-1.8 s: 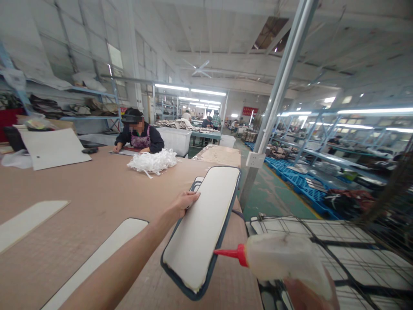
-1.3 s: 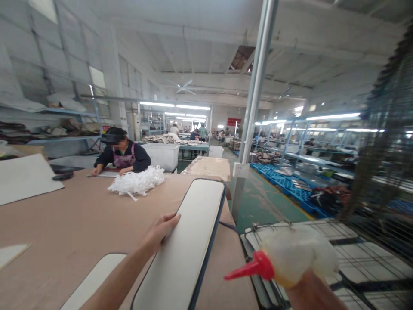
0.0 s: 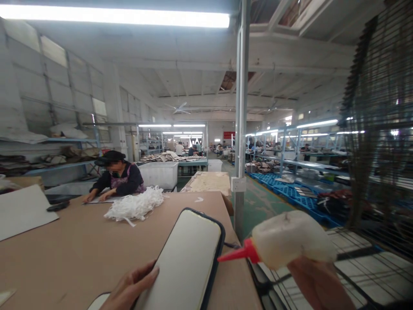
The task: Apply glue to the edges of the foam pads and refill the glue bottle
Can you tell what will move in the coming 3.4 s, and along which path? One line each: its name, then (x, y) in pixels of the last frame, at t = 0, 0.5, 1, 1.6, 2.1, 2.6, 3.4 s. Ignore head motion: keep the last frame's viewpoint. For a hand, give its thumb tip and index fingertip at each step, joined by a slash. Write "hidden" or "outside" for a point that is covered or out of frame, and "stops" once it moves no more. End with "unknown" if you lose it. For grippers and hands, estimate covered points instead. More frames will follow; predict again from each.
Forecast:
white foam pad with dark border: (181, 280) (192, 278) (197, 270) (199, 254) (200, 253) (203, 255) (200, 254)
glue squeeze bottle with red nozzle: (287, 240) (241, 234) (249, 231) (236, 252) (234, 249) (237, 228) (240, 246)
left hand: (158, 267)/(163, 266) (179, 261)/(182, 260) (180, 266)/(184, 256) (189, 243)/(189, 238) (191, 242)/(192, 237) (196, 244)/(198, 238) (193, 243)/(196, 237)
right hand: (291, 248)/(285, 216) (246, 242)/(250, 221) (254, 235)/(257, 221) (242, 252)/(246, 233) (238, 250)/(241, 234) (237, 239)/(244, 225) (245, 253)/(246, 235)

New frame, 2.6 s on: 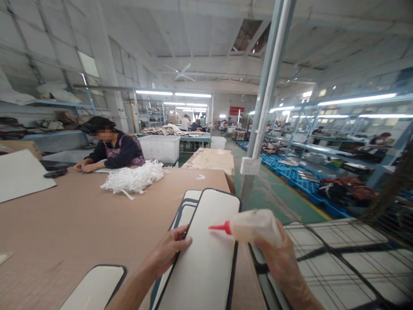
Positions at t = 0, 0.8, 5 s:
white foam pad with dark border: (205, 252) (201, 251) (189, 259)
glue squeeze bottle with red nozzle: (252, 226) (257, 252) (312, 253)
left hand: (196, 240)/(199, 228) (193, 240)/(197, 228) (164, 260)/(167, 245)
right hand: (253, 243)/(261, 222) (265, 265)/(265, 236) (323, 256)/(319, 235)

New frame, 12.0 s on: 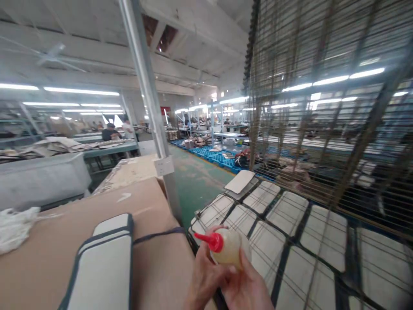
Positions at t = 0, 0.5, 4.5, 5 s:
right hand: (239, 249)/(228, 241) outside unknown

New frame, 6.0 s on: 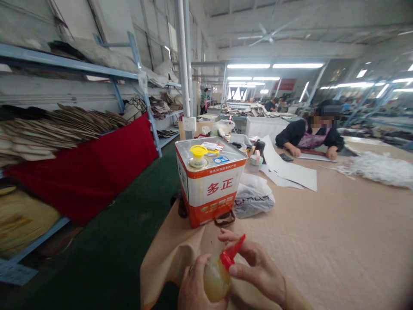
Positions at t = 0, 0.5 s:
glue squeeze bottle with red nozzle: (218, 276) (225, 266)
left hand: (220, 284)/(209, 257) (231, 277)/(220, 250)
right hand: (231, 268)/(224, 248) (243, 256)/(242, 225)

